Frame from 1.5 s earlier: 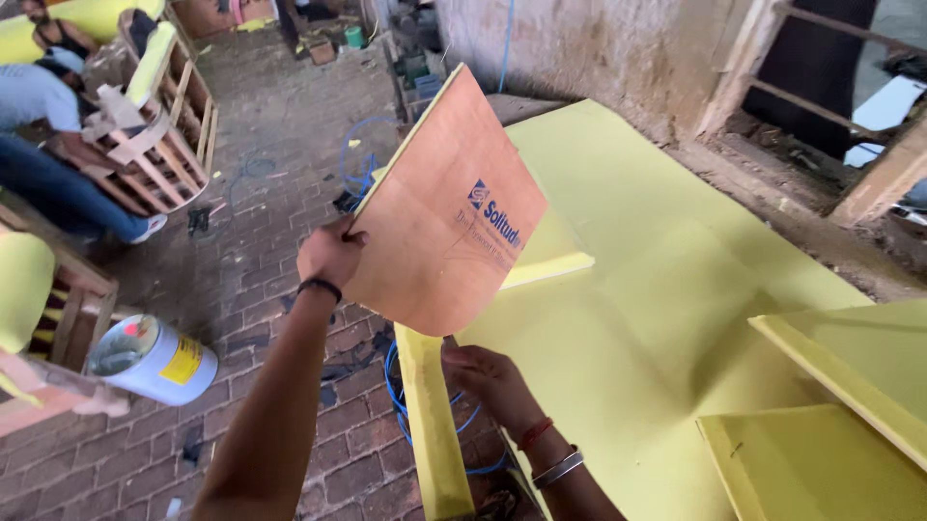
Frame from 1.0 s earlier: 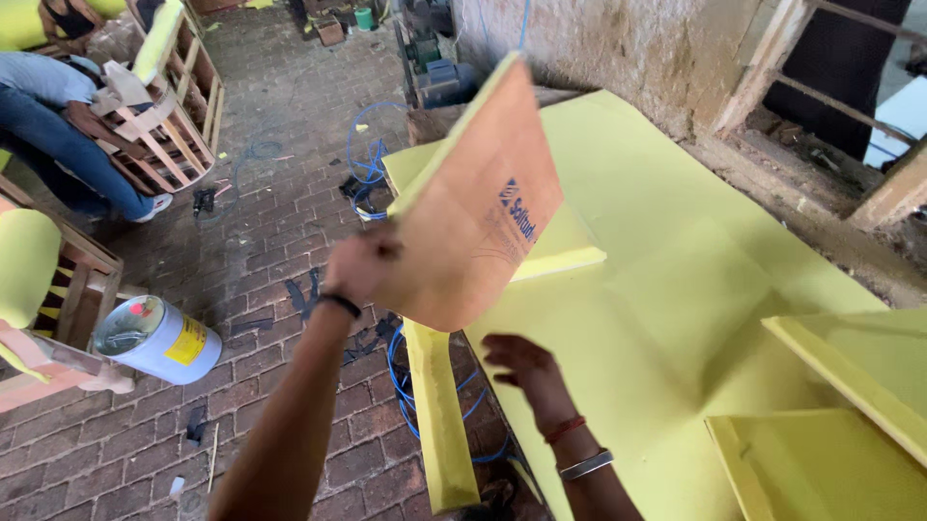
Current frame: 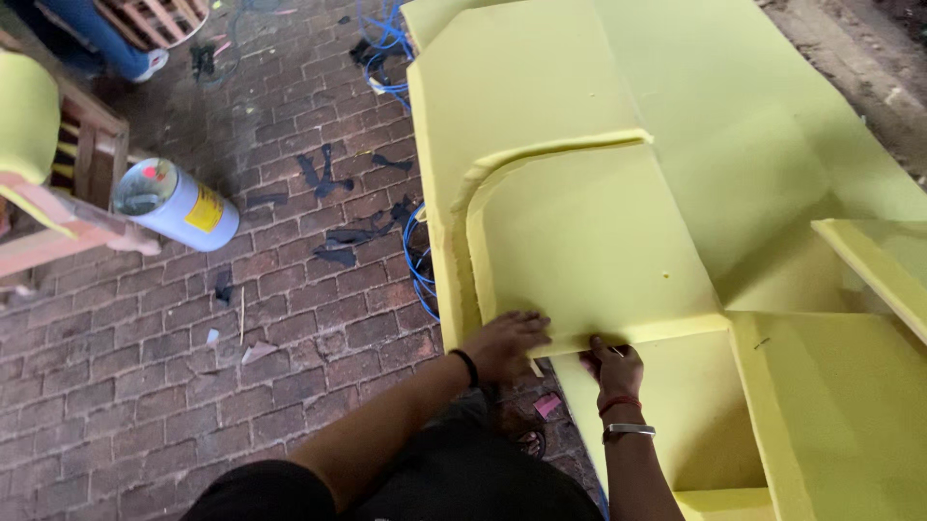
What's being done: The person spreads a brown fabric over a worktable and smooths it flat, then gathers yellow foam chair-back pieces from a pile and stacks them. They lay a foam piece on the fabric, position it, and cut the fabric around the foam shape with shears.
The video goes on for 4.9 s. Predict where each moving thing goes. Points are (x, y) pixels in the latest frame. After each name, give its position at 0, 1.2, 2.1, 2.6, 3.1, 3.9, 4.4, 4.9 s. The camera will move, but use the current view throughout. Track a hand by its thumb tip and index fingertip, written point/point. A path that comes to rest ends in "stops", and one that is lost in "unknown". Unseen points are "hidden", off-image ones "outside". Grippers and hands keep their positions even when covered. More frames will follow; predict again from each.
small yellow foam panel with rounded corner: (594, 246) (592, 313) outside outside hidden hidden hidden hidden
large L-shaped yellow foam panel: (507, 94) (504, 115) (458, 509) hidden hidden hidden hidden hidden
left hand: (524, 362)/(546, 338) (455, 174)/(471, 184) (413, 404)/(449, 419) outside unknown
right hand: (596, 337)/(601, 335) (565, 414)/(546, 439) outside outside unknown

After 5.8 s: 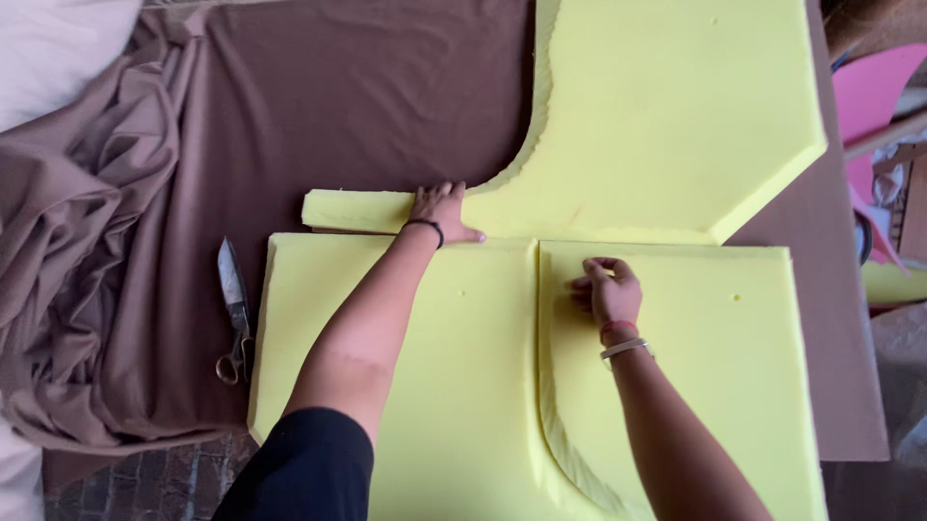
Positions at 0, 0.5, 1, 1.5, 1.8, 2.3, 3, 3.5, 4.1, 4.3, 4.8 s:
small yellow foam panel with rounded corner: (684, 373) (684, 373) (684, 373) (684, 373) (684, 373) (684, 373) (692, 319) (702, 164) (680, 131) stops
large L-shaped yellow foam panel: (420, 376) (420, 376) (420, 376) (420, 376) (420, 376) (420, 376) (413, 324) (448, 195) (426, 200) (434, 199) (436, 186)
L-shaped yellow foam panel with narrow arm: (666, 116) (662, 112) (411, 50) outside outside outside stops
left hand: (482, 242)/(462, 187) (482, 213)/(453, 187) (301, 303)/(257, 290) outside outside (280, 396)/(264, 366) (397, 436)/(462, 402) (437, 313)/(495, 262) (388, 316)/(432, 273) (451, 309)/(451, 267) (581, 171)/(557, 159)
right hand: (588, 265)/(589, 264) (596, 261)/(595, 268) (570, 212)/(563, 218) (354, 244)/(372, 230) (302, 312)/(318, 295) (523, 417)/(547, 412) (645, 457)/(672, 455) (675, 308)/(715, 317) (667, 362)/(660, 357) (746, 316)/(743, 311) (767, 193)/(766, 200)

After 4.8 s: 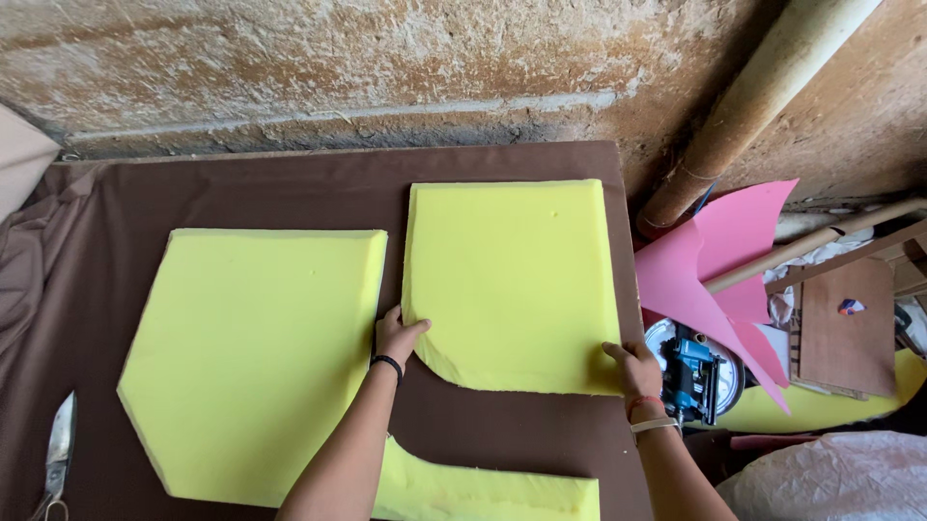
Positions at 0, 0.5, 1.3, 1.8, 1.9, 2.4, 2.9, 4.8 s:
small yellow foam panel with rounded corner: (511, 284) (524, 261) (515, 256) (514, 256) (514, 255) (520, 247) (512, 256) (512, 256)
metal tailor's shears: (58, 466) (58, 466) (58, 466) (58, 466) (58, 466) (58, 466) (58, 466) (680, 455)
left hand: (431, 320)/(417, 303) (443, 310)/(415, 286) (423, 306)/(409, 280) (420, 305)/(407, 277) (421, 300)/(406, 274) (390, 406)/(380, 370) (338, 390)/(322, 356) (599, 382)/(620, 336)
right hand: (608, 344)/(616, 346) (606, 334)/(630, 321) (594, 334)/(623, 314) (592, 332)/(621, 311) (592, 330)/(622, 309) (592, 321)/(631, 299) (390, 441)/(422, 398) (659, 495)/(662, 508)

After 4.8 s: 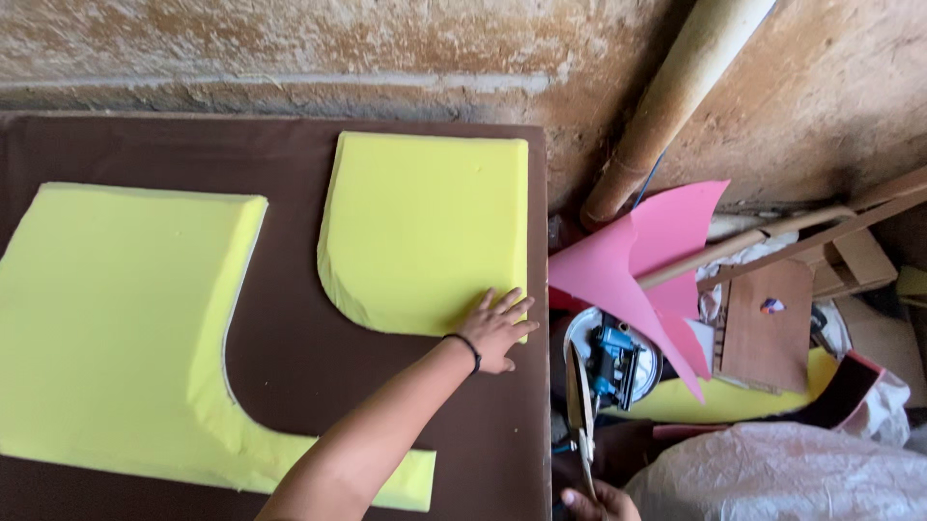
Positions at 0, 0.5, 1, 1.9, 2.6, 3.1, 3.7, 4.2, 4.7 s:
metal tailor's shears: (584, 441) (586, 417) (587, 394) (591, 367) (549, 357) (570, 357) (529, 359) (478, 356) (448, 356)
left hand: (511, 368)/(535, 323) (499, 350)/(526, 302) (492, 339)/(518, 295) (429, 426)/(389, 343) (435, 430)/(394, 344) (438, 428)/(398, 341) (440, 428)/(399, 340) (326, 390)/(283, 358) (327, 386)/(292, 360)

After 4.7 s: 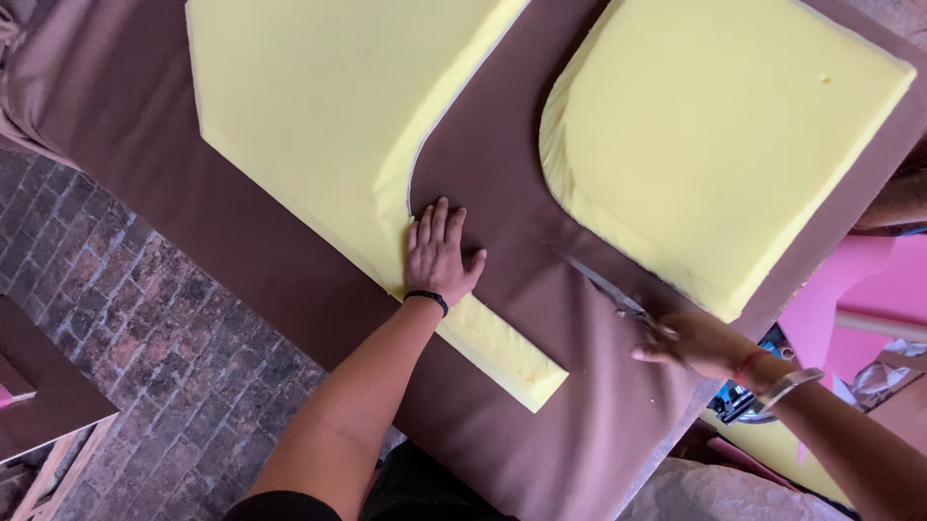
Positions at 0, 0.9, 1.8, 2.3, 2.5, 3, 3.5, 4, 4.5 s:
metal tailor's shears: (626, 304) (551, 268) (492, 209) (506, 149) (517, 129) (526, 112) (555, 64) (575, 41) outside
left hand: (478, 251)/(457, 206) (503, 287)/(489, 236) (480, 148)/(490, 80) (481, 145)/(491, 78) (480, 145)/(491, 74) (490, 115)/(487, 80) stops
right hand: (629, 351)/(650, 344) (543, 320)/(569, 313) (473, 238)/(475, 267) (479, 186)/(481, 216) (489, 170)/(487, 198) (504, 145)/(505, 178) (528, 105)/(527, 142) (554, 79)/(560, 115) (592, 18)/(598, 52)

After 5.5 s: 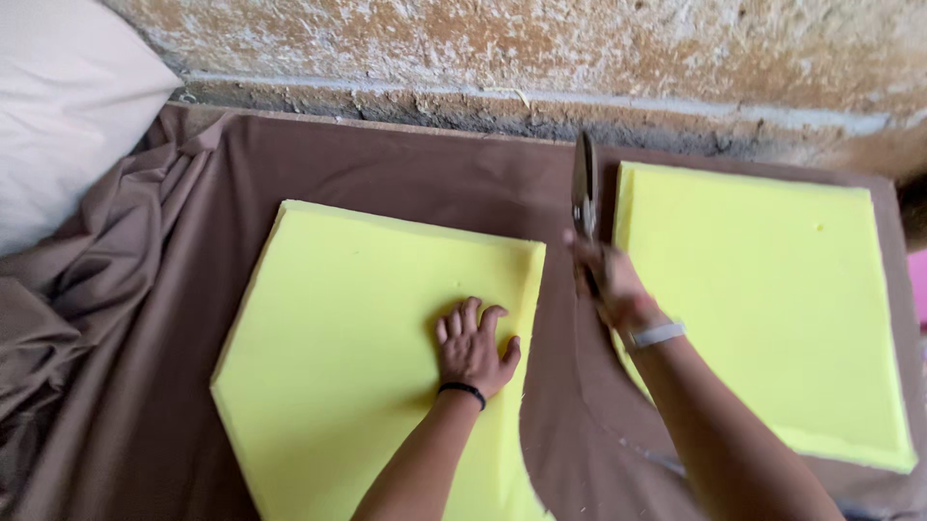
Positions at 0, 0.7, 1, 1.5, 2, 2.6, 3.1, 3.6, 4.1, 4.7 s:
small yellow foam panel with rounded corner: (760, 304) (760, 304) (760, 304) (752, 299) (806, 298) outside hidden hidden hidden hidden
metal tailor's shears: (585, 210) outside outside outside outside outside outside outside outside hidden
cut piece of brown fabric: (608, 369) (608, 369) (608, 369) (608, 369) (696, 417) (750, 272) (781, 271) (746, 283) (717, 406) (713, 467)
left hand: (513, 341)/(498, 312) (502, 339)/(484, 299) (528, 423)/(509, 386) (586, 371)/(544, 351) (575, 363)/(538, 336) (638, 262)/(636, 236) (630, 245)/(633, 220) (575, 329)/(578, 302) (513, 475)/(517, 445) outside/(508, 496)
right hand: (570, 241)/(583, 266) outside outside (761, 390)/(811, 386) (812, 334)/(813, 344) outside outside (849, 323)/(794, 294) (884, 511)/(889, 486) outside

